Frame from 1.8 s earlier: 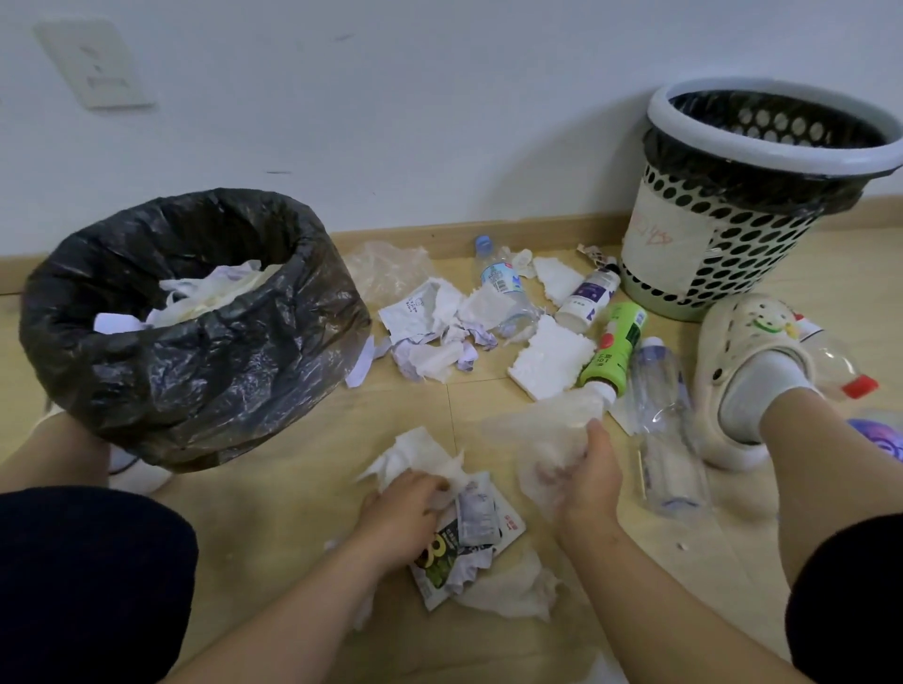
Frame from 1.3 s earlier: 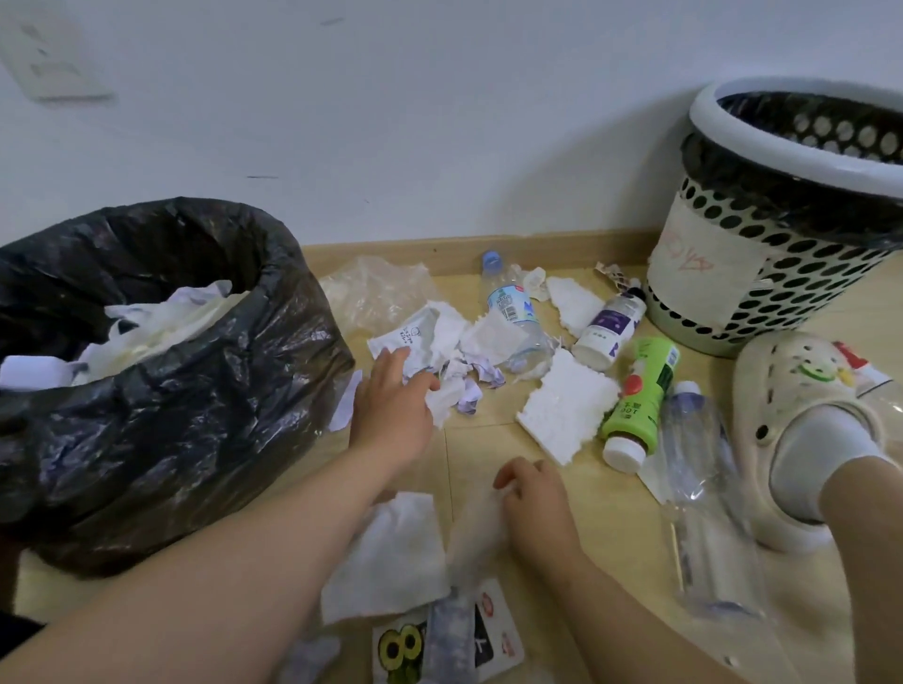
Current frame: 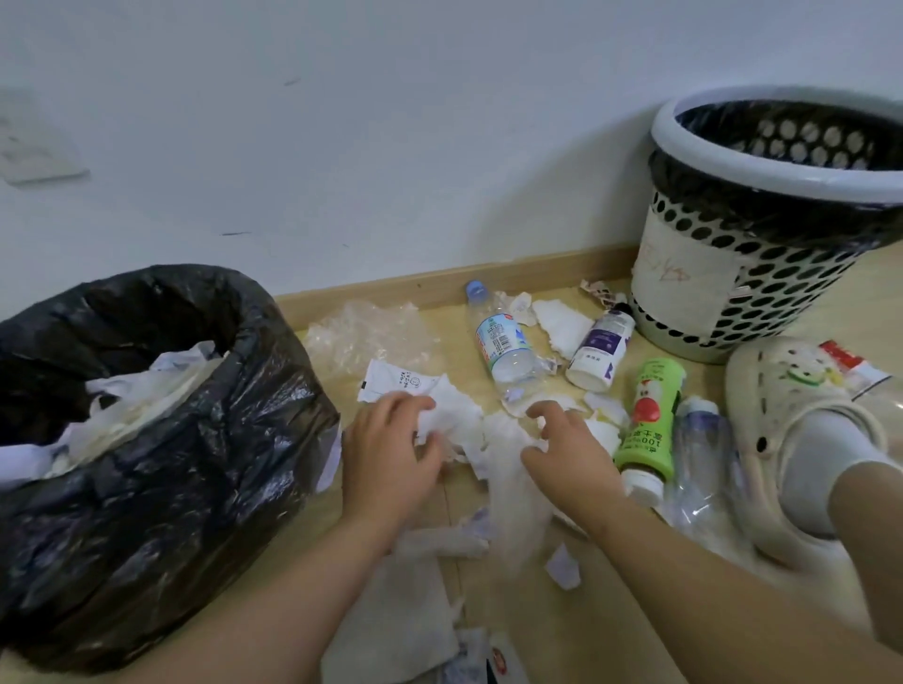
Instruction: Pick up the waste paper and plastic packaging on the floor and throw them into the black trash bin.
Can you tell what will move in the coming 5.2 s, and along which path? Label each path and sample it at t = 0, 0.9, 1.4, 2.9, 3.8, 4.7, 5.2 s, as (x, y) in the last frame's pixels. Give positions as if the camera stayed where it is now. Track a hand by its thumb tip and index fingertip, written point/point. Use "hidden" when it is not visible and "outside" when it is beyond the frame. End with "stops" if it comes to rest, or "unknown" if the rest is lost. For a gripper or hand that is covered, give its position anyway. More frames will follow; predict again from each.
translucent plastic bag: (516, 494) (516, 443) (534, 361) (515, 460) (494, 297) (72, 407) (114, 331)
crumpled clear plastic wrap: (370, 338) (407, 359) (408, 417) (464, 407) (388, 358) (11, 316) (91, 281)
crumpled white paper pile: (451, 420) (468, 505) stops
left hand: (433, 427)/(433, 405) (422, 388)/(413, 383) (381, 436)/(334, 435) (445, 410)/(445, 374) (295, 311)/(307, 335) outside outside
right hand: (530, 446)/(524, 407) (561, 425)/(558, 426) (538, 373)/(545, 370) (540, 428)/(535, 423) (506, 326)/(476, 279) outside (92, 254)/(92, 240)

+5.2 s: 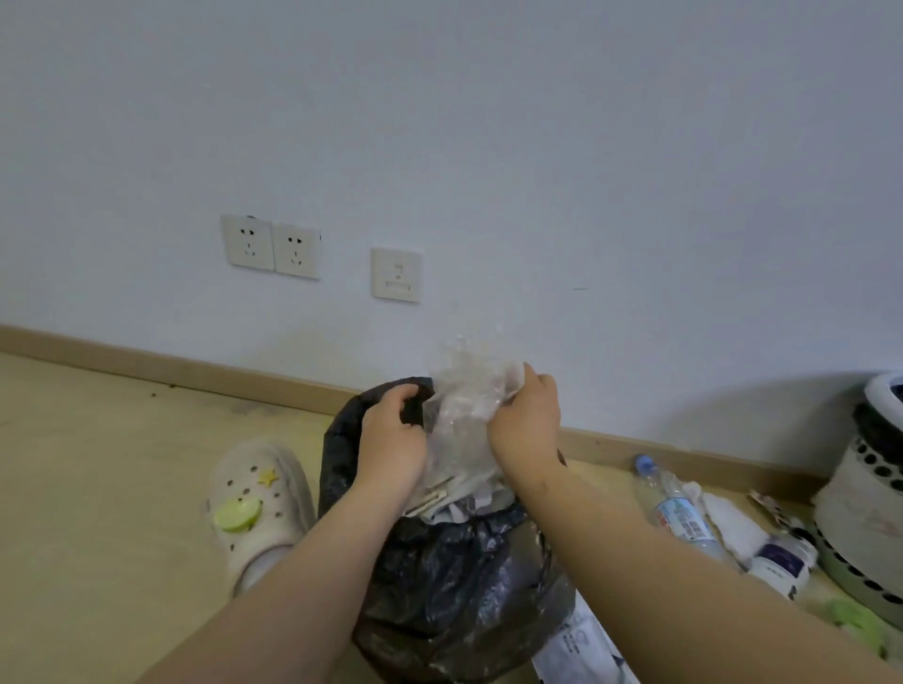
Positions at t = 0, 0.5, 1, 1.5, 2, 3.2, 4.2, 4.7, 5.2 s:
translucent plastic bag: (463, 430) (430, 479) (447, 478) (426, 454) stops
crumpled clear plastic wrap: (466, 395) (441, 460) (451, 449) (486, 456) stops
left hand: (417, 416)/(419, 380) (377, 438)/(395, 413) (412, 449)/(436, 430) (619, 616)/(644, 599) outside outside outside outside outside
right hand: (510, 392)/(501, 380) (439, 529)/(428, 509) (476, 484)/(449, 452) outside/(681, 648) outside outside outside outside outside

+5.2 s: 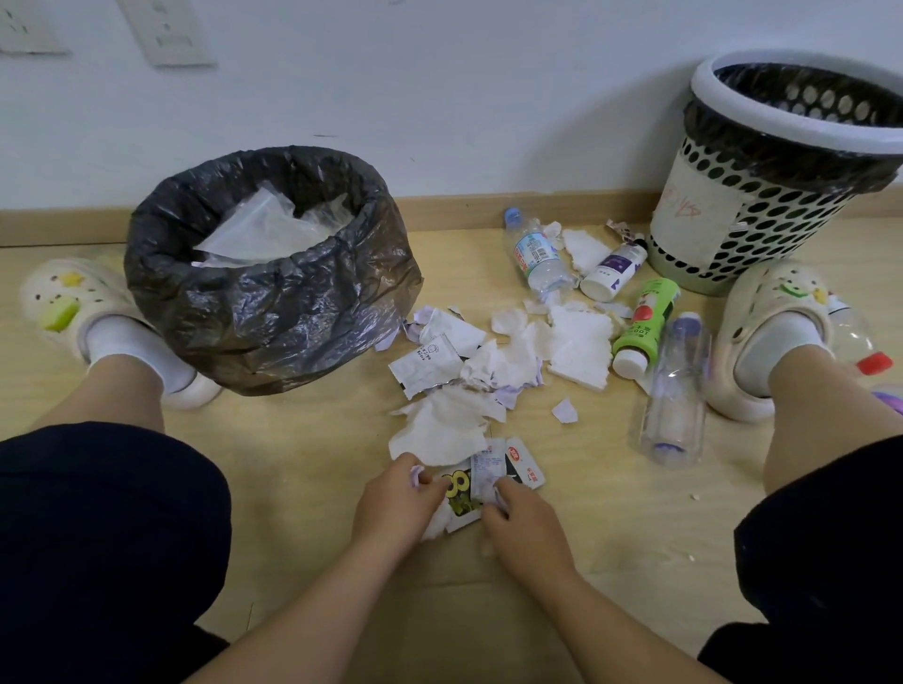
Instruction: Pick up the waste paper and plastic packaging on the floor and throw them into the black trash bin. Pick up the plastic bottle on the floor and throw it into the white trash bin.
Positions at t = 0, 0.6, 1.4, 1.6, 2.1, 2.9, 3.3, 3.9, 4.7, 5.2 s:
tall clear bottle with white cap: (676, 389) (676, 389) (676, 389) (676, 389) (676, 389) (676, 389) (676, 389) (676, 389) (752, 350) (729, 338)
clear bottle with purple and blue label: (889, 401) (889, 401) (889, 401) (889, 401) (889, 401) (889, 401) (889, 401) (889, 401) (878, 428) outside
crumpled white paper scraps: (427, 501) (473, 437) (469, 427) (462, 423) (305, 208) (243, 245) (243, 245) (243, 245) hidden hidden
torn white tissue scraps: hidden (566, 413) (504, 354) (483, 334) (421, 276) (306, 208) (306, 208) (306, 208) hidden hidden
left hand: (440, 471)/(424, 484) (477, 410)/(491, 432) (472, 403)/(476, 422) (472, 406)/(464, 408) (308, 184)/(309, 194) (221, 207)/(218, 198) (302, 212)/(317, 198) (561, 332)/(570, 322) (721, 421)/(696, 359) (692, 414)/(665, 343)
right hand: (489, 501)/(505, 516) (582, 414)/(574, 392) (559, 433)/(555, 441) (548, 411)/(550, 423) (401, 232)/(398, 242) (298, 144)/(309, 169) (391, 234)/(379, 238) (632, 344)/(623, 352) (843, 474)/(858, 484) unknown

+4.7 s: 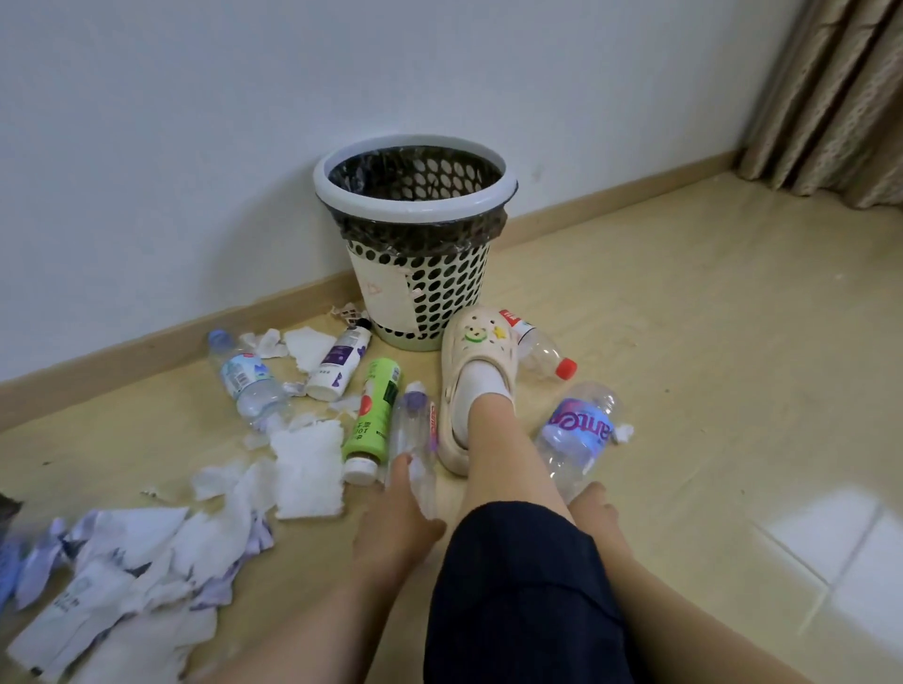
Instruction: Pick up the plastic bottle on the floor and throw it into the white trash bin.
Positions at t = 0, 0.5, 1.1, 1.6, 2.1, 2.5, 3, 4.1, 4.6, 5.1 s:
tall clear bottle with white cap: (412, 444) (402, 430) (374, 445) (222, 188) (247, 21) (279, 65) (297, 139) (453, 213) (491, 262) (415, 276)
clear bottle with purple and blue label: (576, 437) (579, 414) (583, 382) (495, 138) (496, 64) (440, 84) (389, 153) (528, 290) (507, 331) (530, 332)
left hand: (442, 508)/(407, 446) (424, 506)/(382, 436) (395, 450)/(359, 435) (280, 291)/(213, 250) (286, 94)/(180, 90) (340, 129)/(294, 119) (330, 202)/(278, 141) (490, 232)/(440, 187) (509, 281)/(476, 213) (472, 245)/(477, 219)

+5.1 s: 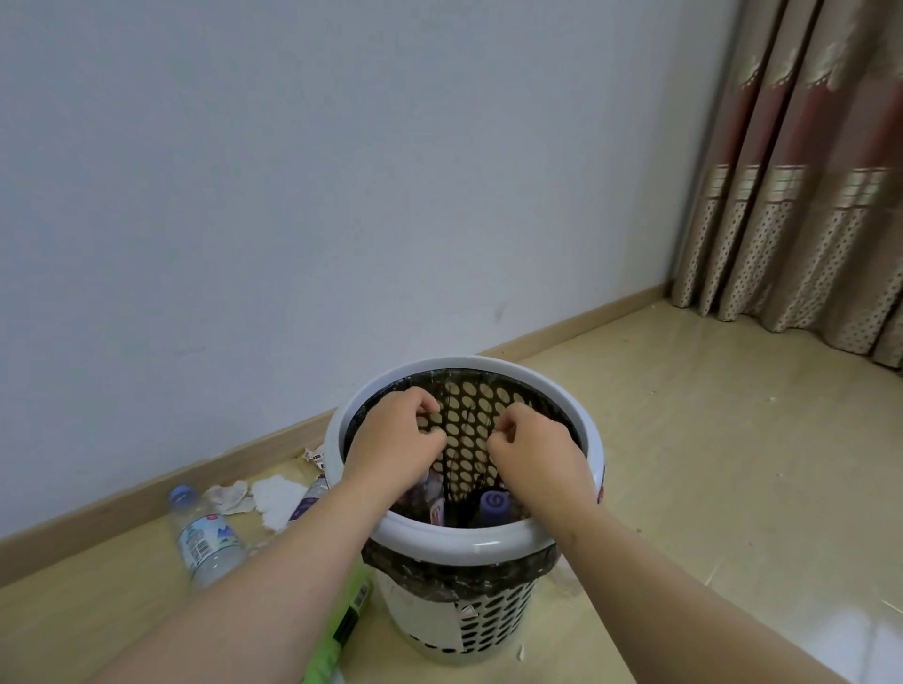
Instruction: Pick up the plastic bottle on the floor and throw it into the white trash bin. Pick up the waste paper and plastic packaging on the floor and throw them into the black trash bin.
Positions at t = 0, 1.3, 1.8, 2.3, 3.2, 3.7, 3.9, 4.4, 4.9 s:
clear bottle with red cap: hidden (557, 532) (600, 521) (498, 392) (491, 443) hidden hidden hidden hidden
white perforated trash bin: (463, 515) (443, 441) (449, 472) (452, 463) stops
small white wad: (617, 590) (617, 590) (617, 590) (617, 590) hidden hidden (525, 651) (373, 650) outside
left hand: (437, 424)/(441, 399) (543, 430)/(524, 414) (525, 454)/(523, 434) (529, 345)/(533, 377) (466, 418)/(458, 427) (472, 410)/(472, 422) (458, 386)/(473, 378) (347, 670)/(351, 607) outside
right hand: (492, 423)/(486, 425) (561, 569)/(547, 554) (633, 499)/(662, 508) (566, 419)/(579, 399) (598, 541)/(588, 542) (576, 621)/(562, 626) (536, 648)/(523, 641) (388, 663)/(377, 608) outside

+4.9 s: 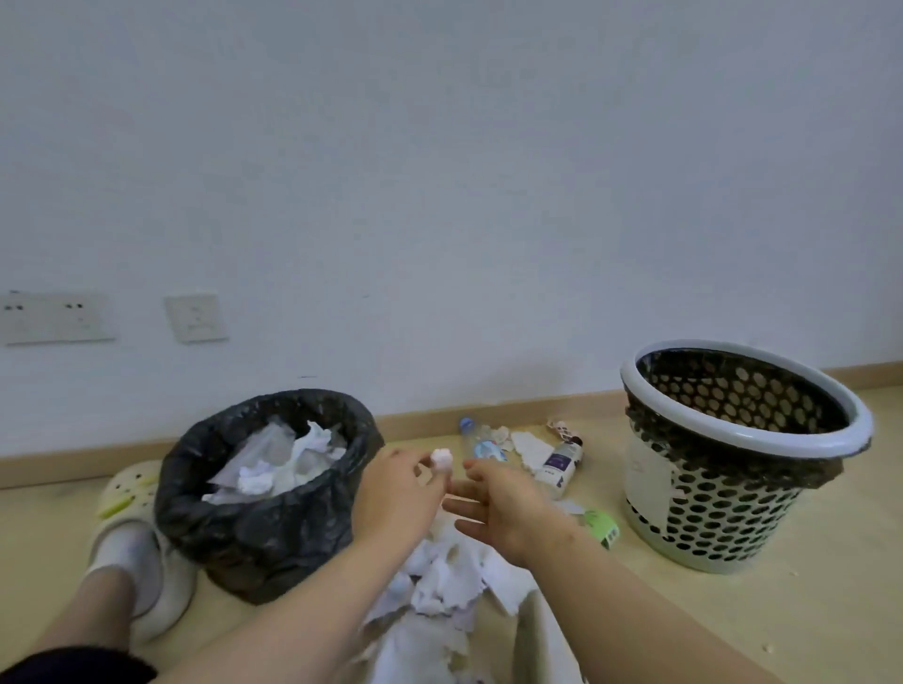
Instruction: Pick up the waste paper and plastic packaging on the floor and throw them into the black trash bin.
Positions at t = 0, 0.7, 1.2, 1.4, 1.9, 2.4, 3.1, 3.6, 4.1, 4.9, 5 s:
white foam sheet: (508, 578) (508, 578) (508, 578) (508, 578) (508, 578) (515, 550) (547, 625) (549, 582) (566, 552) (488, 493) (478, 492)
crumpled white paper pile: (447, 578) (447, 578) (447, 578) (447, 578) (447, 578) (471, 559) (507, 658) (506, 670) (556, 660) stops
left hand: (440, 447)/(437, 462) (323, 449)/(314, 420) (422, 526)/(426, 514) (449, 546)/(454, 540) (465, 604)/(468, 584) (466, 589)/(467, 571) (489, 642)/(503, 621) (460, 659)/(469, 632) (504, 543)/(478, 532) (472, 492)/(471, 494) (463, 492)/(462, 491)
right hand: (466, 474)/(454, 473) (389, 495)/(380, 494) (490, 542)/(481, 540) (504, 550)/(494, 541) (536, 621)/(527, 605) (501, 592)/(511, 547) (511, 678)/(541, 621) (554, 632)/(562, 613) (627, 560)/(605, 549) (531, 466)/(528, 468) (521, 457)/(517, 450)

